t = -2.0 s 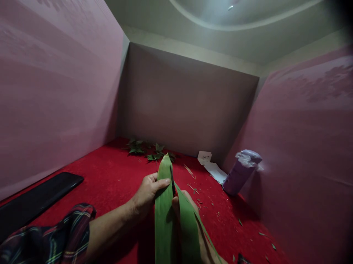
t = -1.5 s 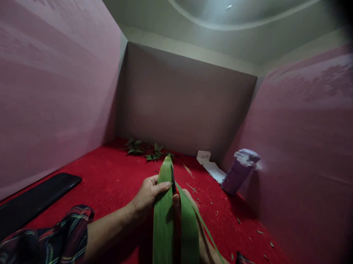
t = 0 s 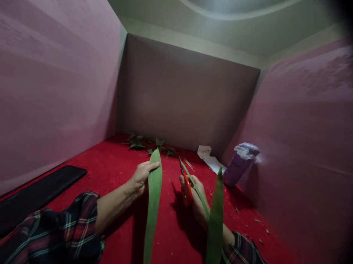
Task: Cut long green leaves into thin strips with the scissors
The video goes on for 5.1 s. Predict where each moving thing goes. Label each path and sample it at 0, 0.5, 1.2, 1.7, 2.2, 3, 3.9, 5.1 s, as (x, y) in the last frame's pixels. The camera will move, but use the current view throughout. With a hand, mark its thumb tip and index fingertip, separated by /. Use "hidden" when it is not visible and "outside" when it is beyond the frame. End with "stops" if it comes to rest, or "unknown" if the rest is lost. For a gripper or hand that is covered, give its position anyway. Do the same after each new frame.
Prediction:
long wide green leaf: (152, 213) (148, 201) (140, 218) (144, 217) (144, 216) (143, 217) stops
scissors with red and yellow handles: (186, 183) (195, 176) (185, 166) (222, 160) (193, 157) hidden (176, 190) (176, 194)
thin green leaf strip: (201, 197) (210, 204) (181, 190) (201, 181) (180, 175) stops
left hand: (161, 164)/(161, 166) (147, 155)/(147, 157) (152, 157)/(149, 159) (150, 167)/(148, 158) (151, 169)/(150, 160) (152, 168)/(150, 160) (152, 166)/(149, 158) (151, 166)/(149, 158)
right hand: (184, 178)/(184, 184) (194, 175)/(197, 174) (186, 167)/(189, 167) (218, 153)/(221, 157) (194, 165)/(200, 155) unknown

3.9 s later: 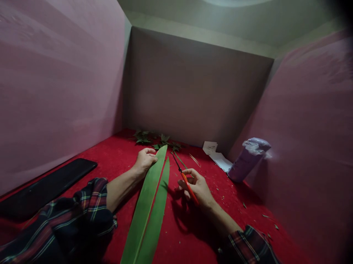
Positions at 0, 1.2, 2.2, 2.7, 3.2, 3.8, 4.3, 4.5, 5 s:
long wide green leaf: (149, 205) (148, 207) (149, 211) (149, 205) (145, 213) (147, 211) (144, 217) stops
left hand: (158, 160)/(155, 152) (157, 159)/(155, 153) (158, 168)/(157, 158) (158, 167)/(157, 159) (158, 166)/(157, 158) (158, 161)/(156, 153) (162, 164)/(159, 158) (165, 166)/(161, 159) (166, 174)/(163, 165)
right hand: (178, 180)/(184, 174) (186, 185)/(186, 182) (199, 168)/(197, 170) (201, 164)/(200, 168) (200, 170)/(201, 171) (165, 185)/(165, 188) (179, 176)/(179, 179) (186, 177)/(186, 180) (191, 181)/(189, 181)

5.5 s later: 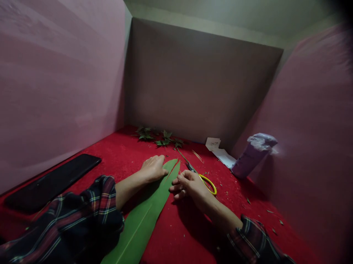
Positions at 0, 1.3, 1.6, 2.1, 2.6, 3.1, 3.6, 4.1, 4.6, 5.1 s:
long wide green leaf: (146, 213) (146, 212) (149, 213) (151, 214) (152, 210) (152, 210) (154, 213) (157, 214) (158, 214) (149, 220)
thin toothpick: hidden (181, 181) (182, 183) (183, 181) (184, 180) (184, 179) (185, 179) (189, 177) (194, 175) (198, 173)
left hand: (167, 171)/(165, 163) (172, 167)/(170, 166) (177, 170)/(173, 168) (180, 173)/(174, 172) (182, 171)/(175, 170) (178, 171)/(174, 169) (181, 176)/(177, 178) (182, 178)/(178, 181) (185, 185)/(185, 185) unknown
right hand: (176, 174)/(181, 179) (180, 170)/(184, 177) (182, 169)/(184, 174) (182, 170)/(185, 179) (184, 169)/(186, 178) (184, 169)/(184, 175) (187, 168)/(186, 176) (192, 166)/(191, 173) (192, 165)/(191, 172) (203, 163)/(200, 167)

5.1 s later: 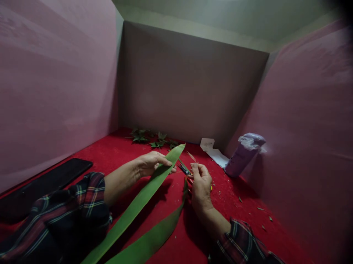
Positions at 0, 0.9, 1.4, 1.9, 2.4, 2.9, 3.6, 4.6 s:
long wide green leaf: (141, 223) (123, 236) (134, 227) (147, 153) (174, 150) (176, 116) (172, 183) (169, 182)
thin toothpick: (190, 174) hidden hidden hidden hidden hidden (183, 181) (164, 197)
right hand: (194, 164)/(192, 168) (161, 189)/(165, 191) (166, 180)/(169, 182) (218, 135)/(213, 140) (205, 164)/(202, 167) (204, 168)/(202, 170) (186, 173)/(185, 179) (167, 191)/(168, 192)

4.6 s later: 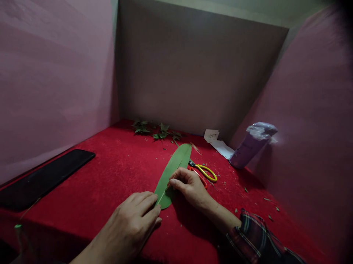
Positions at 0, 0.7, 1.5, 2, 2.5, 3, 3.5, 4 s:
thin toothpick: (167, 187) (167, 188) (163, 191) stops
left hand: (158, 217)/(164, 212) (157, 216)/(163, 212) (159, 216)/(165, 213) (153, 214)/(165, 210) (154, 213)/(164, 211) (154, 213)/(164, 212) (154, 214)/(165, 212) (155, 195)/(152, 197)
right hand: (171, 181)/(172, 183) (170, 182)/(171, 184) (167, 186)/(167, 188) (168, 186)/(168, 189) (167, 187)/(166, 192) stops

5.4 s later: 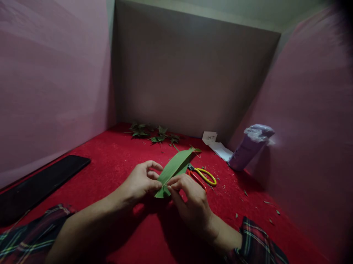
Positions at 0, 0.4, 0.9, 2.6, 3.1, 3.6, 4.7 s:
long wide green leaf: (175, 169) (177, 168) (177, 166) (170, 186) (146, 203) (166, 144) (168, 161)
thin toothpick: (166, 185) (167, 187) (168, 185) (205, 157) (217, 152) (203, 157) (184, 171)
left hand: (166, 186)/(161, 170) (168, 187)/(165, 172) (167, 186)/(168, 175) (149, 207)/(150, 190) (116, 222)/(116, 204) (154, 155)/(143, 141) (172, 178)/(172, 169)
right hand: (173, 188)/(173, 195) (173, 188)/(172, 194) (173, 186)/(173, 194) (208, 154)/(208, 157) (220, 151)/(219, 155) (206, 156)/(205, 159) (188, 171)/(187, 173)

